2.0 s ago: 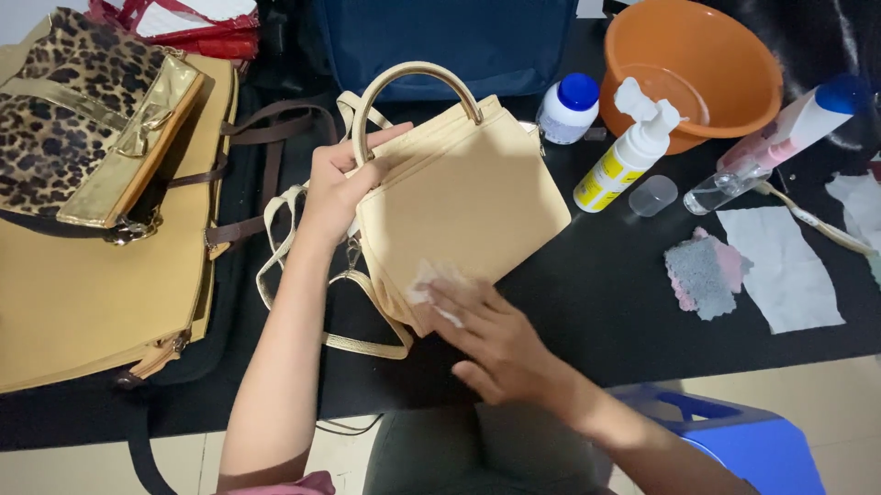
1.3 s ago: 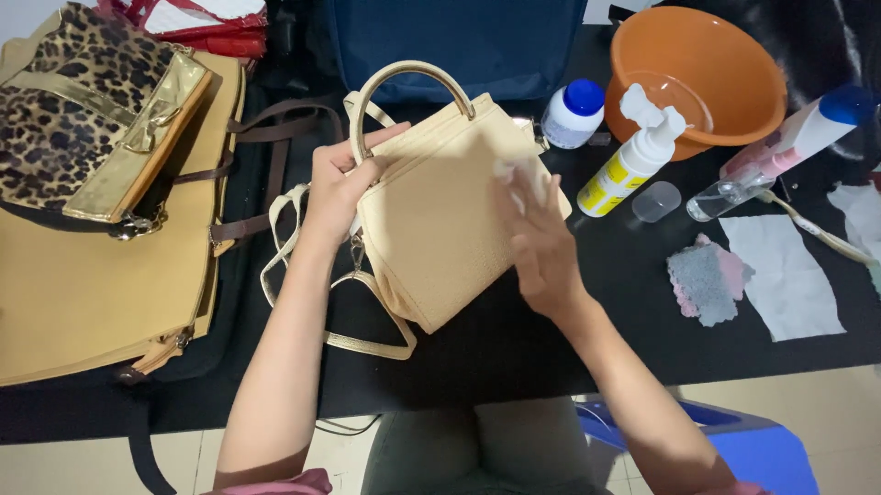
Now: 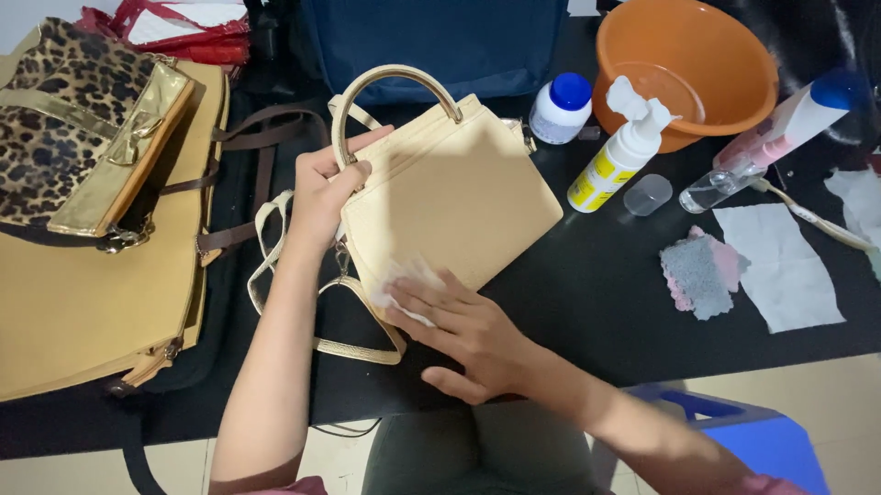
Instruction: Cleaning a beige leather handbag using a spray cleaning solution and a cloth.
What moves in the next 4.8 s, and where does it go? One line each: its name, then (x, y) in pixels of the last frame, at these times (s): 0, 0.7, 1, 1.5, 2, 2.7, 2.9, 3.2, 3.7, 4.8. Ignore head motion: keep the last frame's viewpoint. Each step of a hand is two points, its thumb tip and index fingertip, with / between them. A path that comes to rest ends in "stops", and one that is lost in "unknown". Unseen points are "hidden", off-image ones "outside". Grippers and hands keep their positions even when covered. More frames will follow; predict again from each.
crumpled white wipe: (407, 287) (539, 183) (489, 170) (394, 231) (406, 275) (458, 293) (492, 274) (557, 181) (481, 197) (553, 192)
left hand: (364, 172)/(379, 137) (360, 172)/(374, 136) (361, 173)/(376, 137) (363, 171)/(380, 137) (369, 172)/(394, 136) (381, 175)/(405, 139) (372, 176)/(387, 140) (367, 172)/(379, 140) (363, 168)/(377, 139) (372, 173)/(383, 142)
right hand: (421, 379)/(383, 316) (531, 236)/(521, 191) (453, 242)/(456, 172) (371, 343)/(367, 251) (404, 366)/(386, 294) (460, 366)/(436, 316) (484, 344)/(470, 287) (531, 239)/(539, 187) (447, 272)/(457, 200) (550, 242)/(538, 193)

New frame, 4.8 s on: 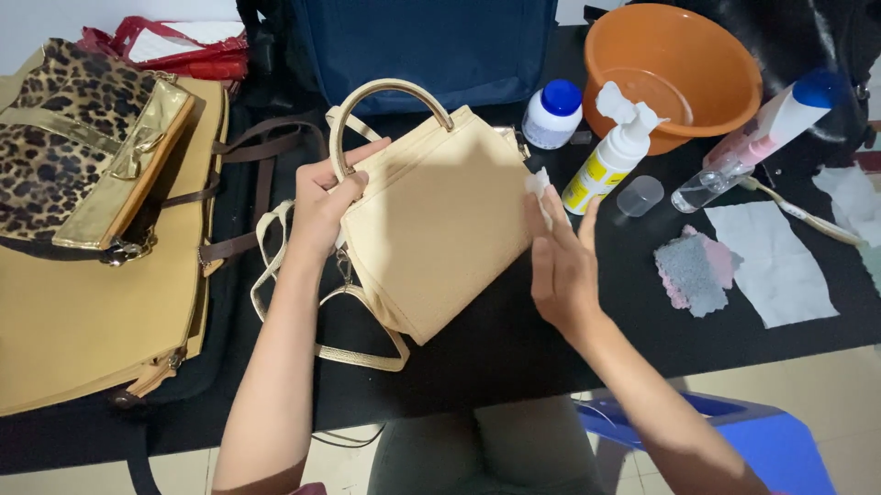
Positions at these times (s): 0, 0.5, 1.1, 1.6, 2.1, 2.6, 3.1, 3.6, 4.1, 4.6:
crumpled white wipe: (541, 194) (410, 301) (546, 219) (562, 218) (536, 244) (516, 259) (457, 332) (495, 153) (386, 290) (512, 247)
right hand: (540, 241)/(527, 195) (407, 388)/(391, 319) (520, 292)/(515, 242) (517, 274)/(534, 229) (522, 260)/(521, 235) (538, 244)/(529, 215) (479, 308)/(476, 292) (454, 223)/(469, 168) (398, 382)/(365, 318) (524, 307)/(504, 266)

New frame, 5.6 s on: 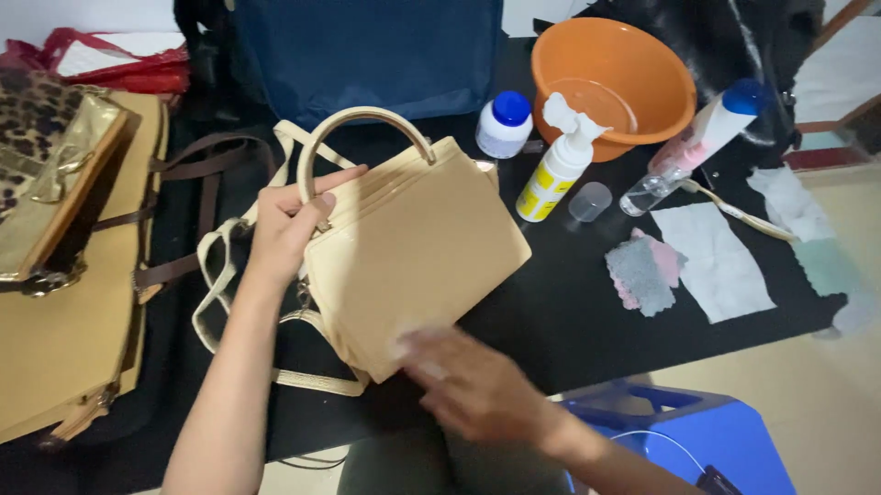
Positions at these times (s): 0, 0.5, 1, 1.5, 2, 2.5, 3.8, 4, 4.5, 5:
crumpled white wipe: (417, 346) (639, 251) (594, 275) stops
small gray cloth: (640, 275) (640, 275) (640, 275) (646, 270) (484, 186) (341, 266) (373, 225) (346, 235) (377, 311) (398, 224)
right hand: (426, 398)/(406, 356) (661, 241)/(663, 226) (615, 252)/(630, 225) (656, 273)/(667, 274) (492, 233)/(483, 204) (315, 353)/(293, 298) (351, 322)/(339, 242) (314, 344)/(304, 250) (367, 416)/(344, 336) (365, 324)/(357, 239)

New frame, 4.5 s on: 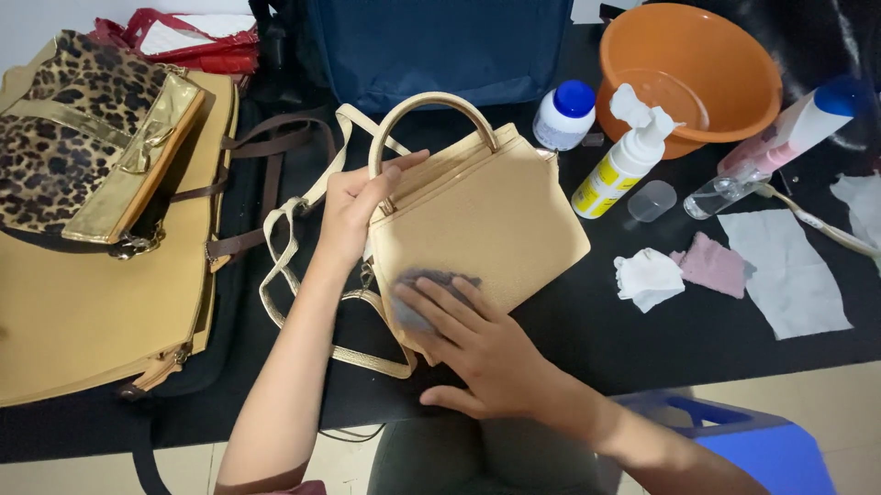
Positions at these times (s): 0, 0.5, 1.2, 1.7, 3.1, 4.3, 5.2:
beige leather handbag: (474, 237) (473, 235) (475, 241) (480, 242) (520, 263) (513, 266) (511, 270)
small gray cloth: (428, 297) (457, 212) (470, 293) (422, 258) (604, 212) (666, 187) (508, 285)
left hand: (396, 167)/(425, 164) (399, 163)/(417, 148) (400, 166)/(420, 152) (401, 169)/(422, 162) (462, 235)/(485, 215) (479, 232)/(475, 265) (466, 236)/(487, 227)
right hand: (415, 398)/(395, 319) (417, 309)/(413, 225) (462, 383)/(448, 311) (386, 369)/(380, 274) (488, 246)/(542, 202) (554, 221)/(582, 174) (430, 343)/(459, 271)

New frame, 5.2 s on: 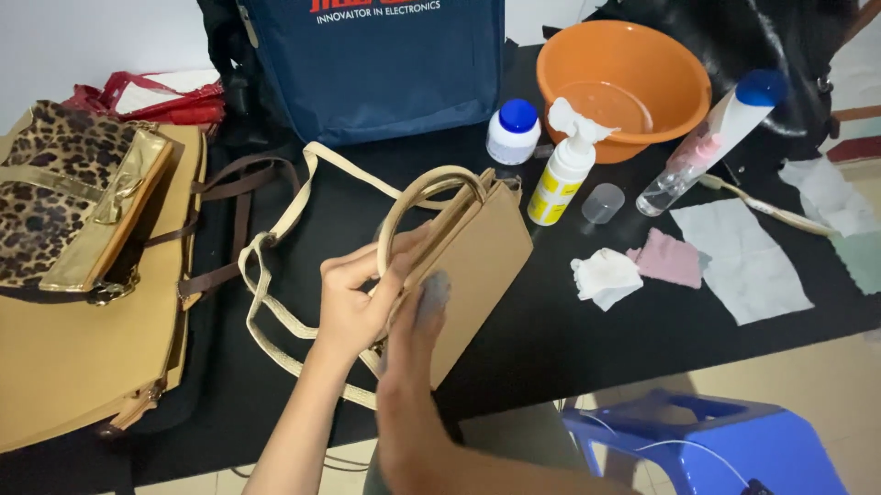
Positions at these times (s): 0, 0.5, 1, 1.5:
small gray cloth: (434, 293) (432, 303) (515, 204) (477, 234)
right hand: (386, 356)/(414, 286) (401, 365)/(405, 298) (479, 244)/(506, 199) (437, 277)/(465, 226)

